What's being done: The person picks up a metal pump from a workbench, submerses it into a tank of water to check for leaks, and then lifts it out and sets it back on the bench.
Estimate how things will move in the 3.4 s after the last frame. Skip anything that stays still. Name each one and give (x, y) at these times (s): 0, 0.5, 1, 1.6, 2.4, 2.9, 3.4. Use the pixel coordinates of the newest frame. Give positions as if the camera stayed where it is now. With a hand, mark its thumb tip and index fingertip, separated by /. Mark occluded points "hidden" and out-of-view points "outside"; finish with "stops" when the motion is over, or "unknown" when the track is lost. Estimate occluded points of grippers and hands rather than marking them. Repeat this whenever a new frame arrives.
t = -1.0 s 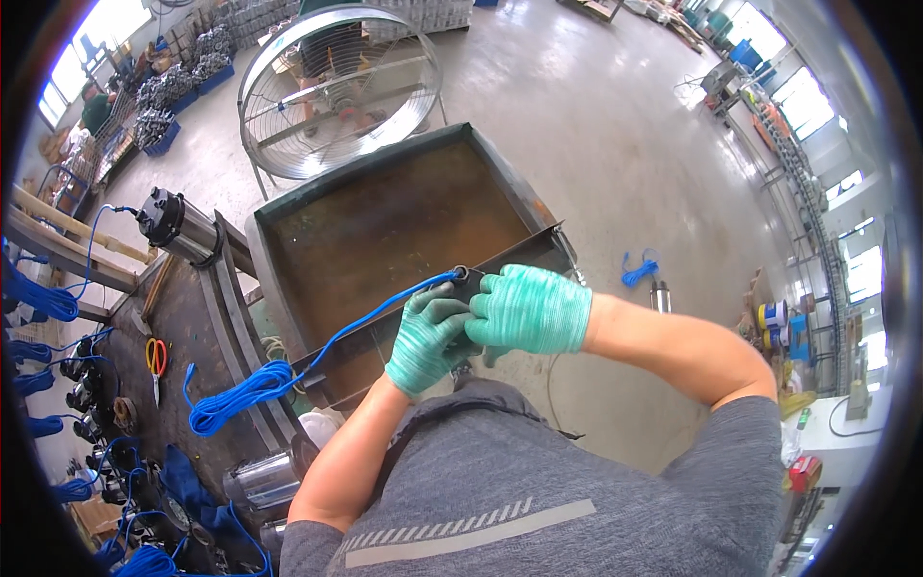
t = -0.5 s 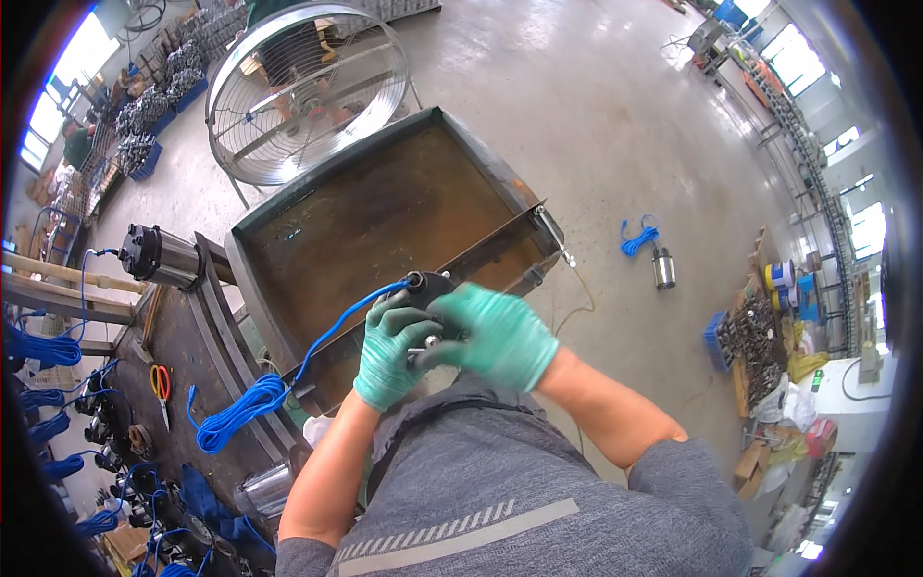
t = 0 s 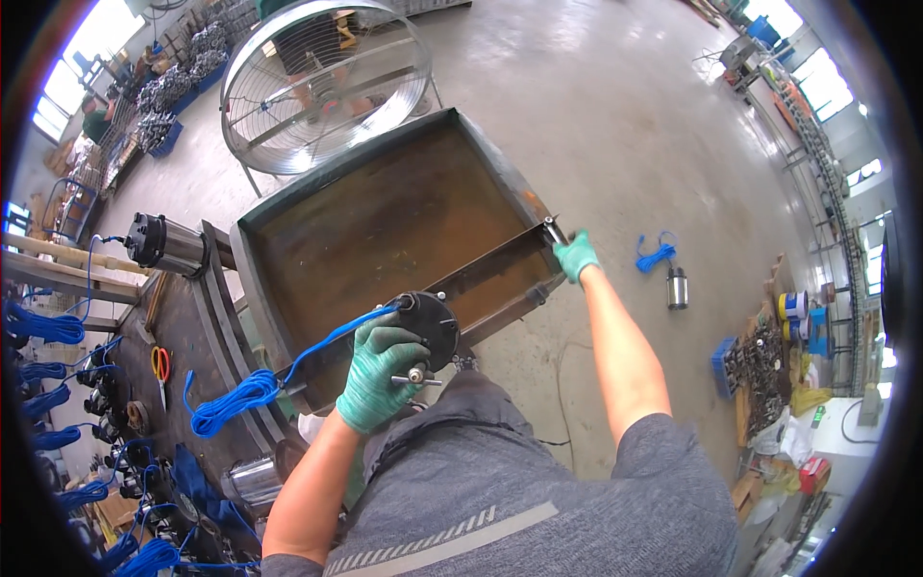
air hose with metal quick coupler: (554, 232) (538, 277) (416, 374) (420, 369) (428, 367) (460, 352) (569, 242)
left hand: (431, 373)/(424, 355) (447, 367)/(443, 345) (458, 366)/(450, 345) (460, 374)/(455, 353) (463, 377)/(459, 353) (452, 367)/(448, 350) (430, 375)/(428, 357)
right hand: (555, 246)/(573, 236) (541, 286)/(537, 267) (445, 371)/(449, 356) (448, 369)/(455, 357) (454, 371)/(459, 357) (479, 343)/(469, 320) (571, 247)/(573, 240)

